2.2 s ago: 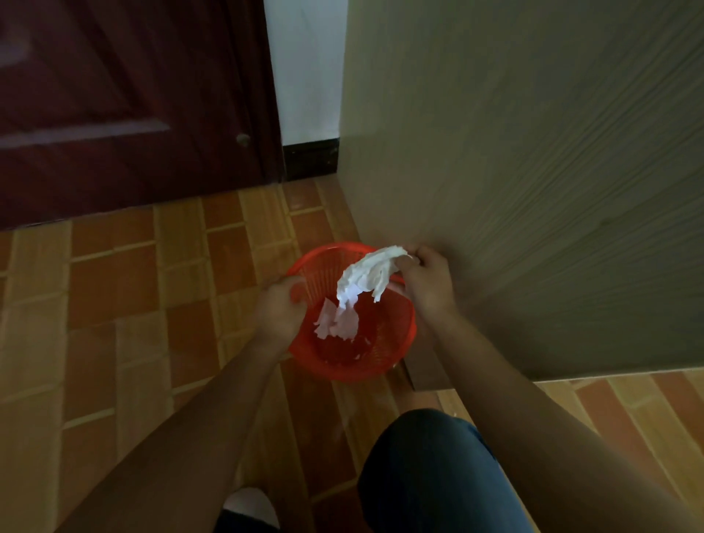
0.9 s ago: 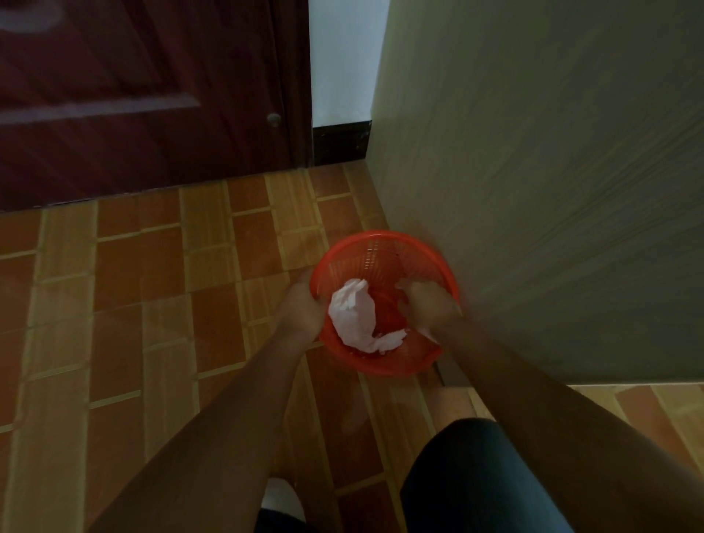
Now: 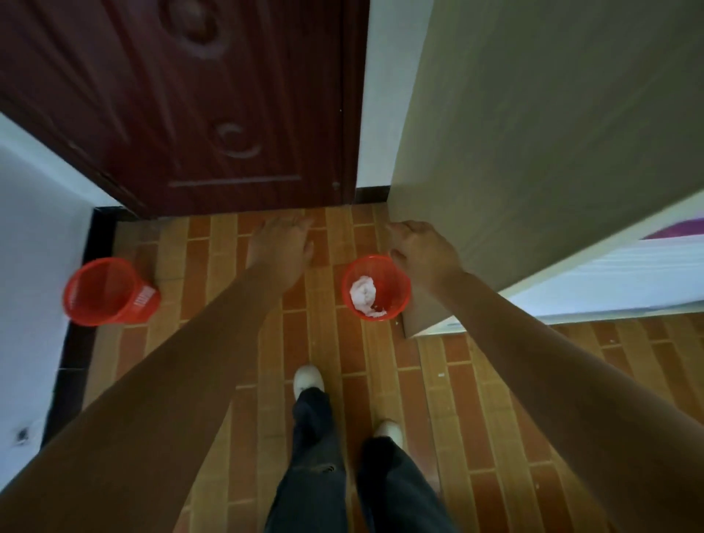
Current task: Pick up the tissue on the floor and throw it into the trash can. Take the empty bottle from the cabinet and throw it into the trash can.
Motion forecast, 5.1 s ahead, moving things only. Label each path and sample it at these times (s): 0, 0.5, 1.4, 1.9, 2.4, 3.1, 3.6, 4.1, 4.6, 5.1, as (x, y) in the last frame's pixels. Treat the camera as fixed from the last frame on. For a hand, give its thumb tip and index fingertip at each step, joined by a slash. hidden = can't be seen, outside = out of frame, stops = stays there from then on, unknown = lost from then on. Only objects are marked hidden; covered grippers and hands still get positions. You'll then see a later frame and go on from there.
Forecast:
left hand: (309, 241)/(309, 215) (299, 236)/(304, 200) outside outside outside outside outside outside outside outside
right hand: (394, 248)/(387, 221) (406, 272)/(406, 227) outside unknown

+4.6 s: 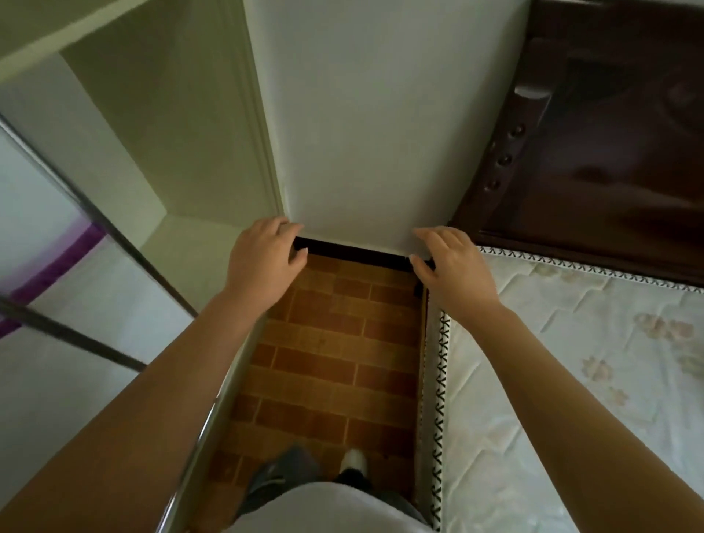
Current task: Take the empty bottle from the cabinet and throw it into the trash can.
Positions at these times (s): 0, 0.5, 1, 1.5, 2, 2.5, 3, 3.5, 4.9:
left hand: (303, 247)/(297, 226) (304, 160)/(297, 147) (279, 98)/(271, 89) (239, 77)/(222, 68) (188, 44)/(163, 34) (103, 2)/outside (72, 41)/(45, 39) (56, 43)/(47, 46) (77, 29)/(41, 12)
right hand: (415, 256)/(423, 238) (388, 151)/(390, 137) (334, 89)/(335, 83) (277, 47)/(267, 40) (226, 9)/(210, 5) outside outside outside outside

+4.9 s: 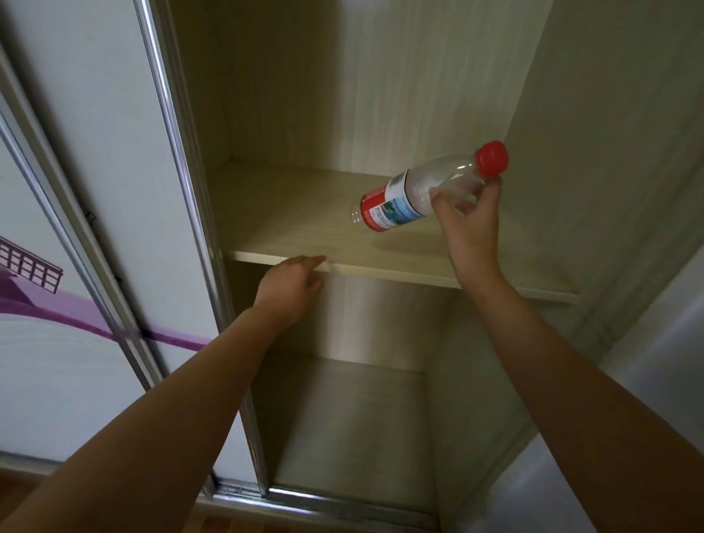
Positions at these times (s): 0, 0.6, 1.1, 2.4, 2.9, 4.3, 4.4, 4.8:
small clear plastic bottle with red cap: (424, 189) (324, 318) outside outside outside outside outside outside
left hand: (320, 272)/(325, 251) (248, 402)/(224, 365) outside outside outside outside outside outside
right hand: (432, 192)/(467, 164) (351, 322)/(366, 283) (23, 498)/(33, 453) outside outside outside outside outside

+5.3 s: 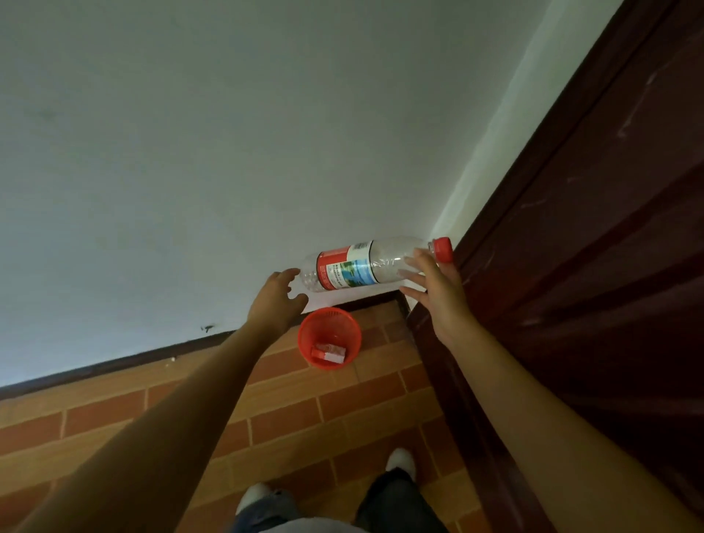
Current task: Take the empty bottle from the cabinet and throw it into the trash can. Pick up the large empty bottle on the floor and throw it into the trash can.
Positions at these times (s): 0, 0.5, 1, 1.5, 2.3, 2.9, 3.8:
small clear plastic bottle with red cap: (372, 264) (379, 254) (356, 286) (338, 329) (337, 343) (334, 341) (356, 355)
left hand: (303, 293)/(296, 266) (328, 296)/(310, 278) (324, 320)/(311, 306) (314, 350)/(298, 342) (316, 358)/(299, 343) (305, 352)/(291, 340) (99, 408)/(64, 392)
right hand: (413, 251)/(418, 245) (412, 234)/(410, 232) (377, 270)/(377, 267) (343, 318)/(345, 314) (341, 332)/(345, 330) (341, 319)/(344, 317) (222, 297)/(197, 275)

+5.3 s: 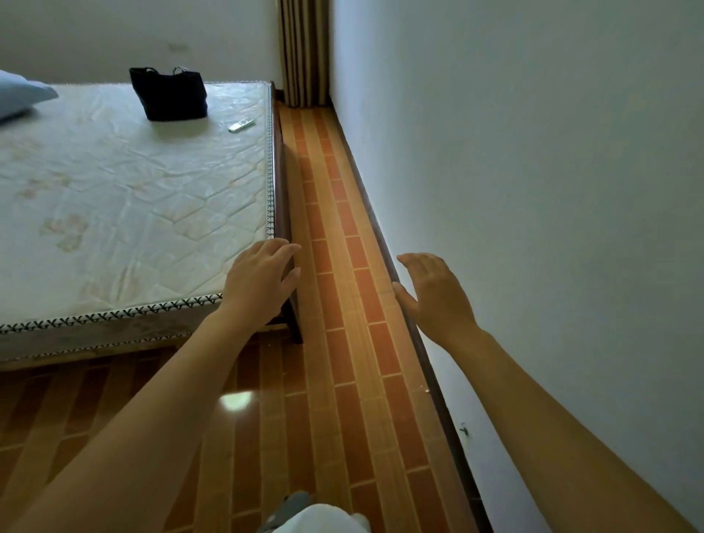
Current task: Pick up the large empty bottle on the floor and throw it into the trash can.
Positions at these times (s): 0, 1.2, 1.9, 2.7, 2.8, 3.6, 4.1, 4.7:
left hand: (297, 267)/(296, 245) (313, 109)/(311, 102) (311, 61)/(307, 57) (291, 29)/(290, 26) (293, 24)/(292, 22) (285, 9)/(283, 7) (274, 1)/outside outside
right hand: (392, 282)/(398, 257) (371, 103)/(377, 96) (352, 52)/(355, 48) (324, 22)/(326, 20) (323, 18)/(325, 16) (308, 2)/(308, 1) outside outside

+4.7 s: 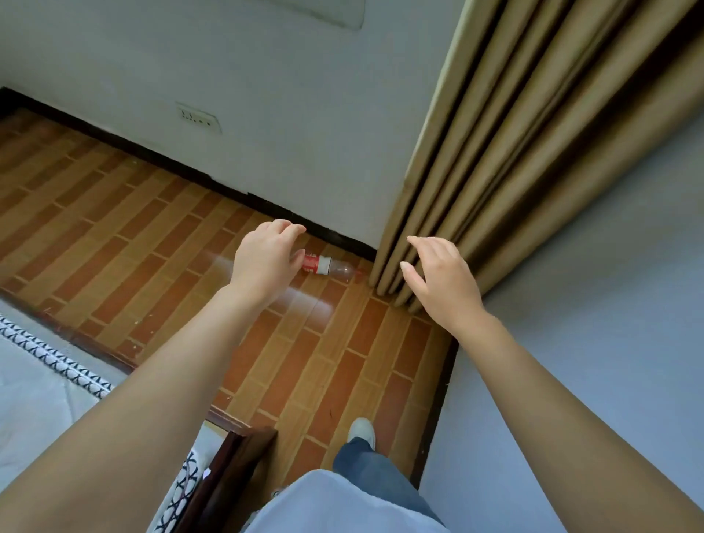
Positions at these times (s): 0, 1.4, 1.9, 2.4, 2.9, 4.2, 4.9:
large clear plastic bottle with red and white label: (327, 266) (327, 266) (327, 266) (327, 266) (324, 263) (319, 223) (270, 107)
left hand: (300, 246)/(298, 224) (316, 294)/(314, 283) (317, 304)/(313, 289) (321, 307)/(314, 290) (321, 307)/(314, 290) (303, 249)/(291, 241) (210, 139)/(197, 118)
right hand: (405, 261)/(411, 236) (345, 285)/(350, 271) (346, 283)/(351, 269) (342, 280)/(348, 259) (339, 280)/(347, 264) (343, 243)/(351, 222) (321, 126)/(320, 87)

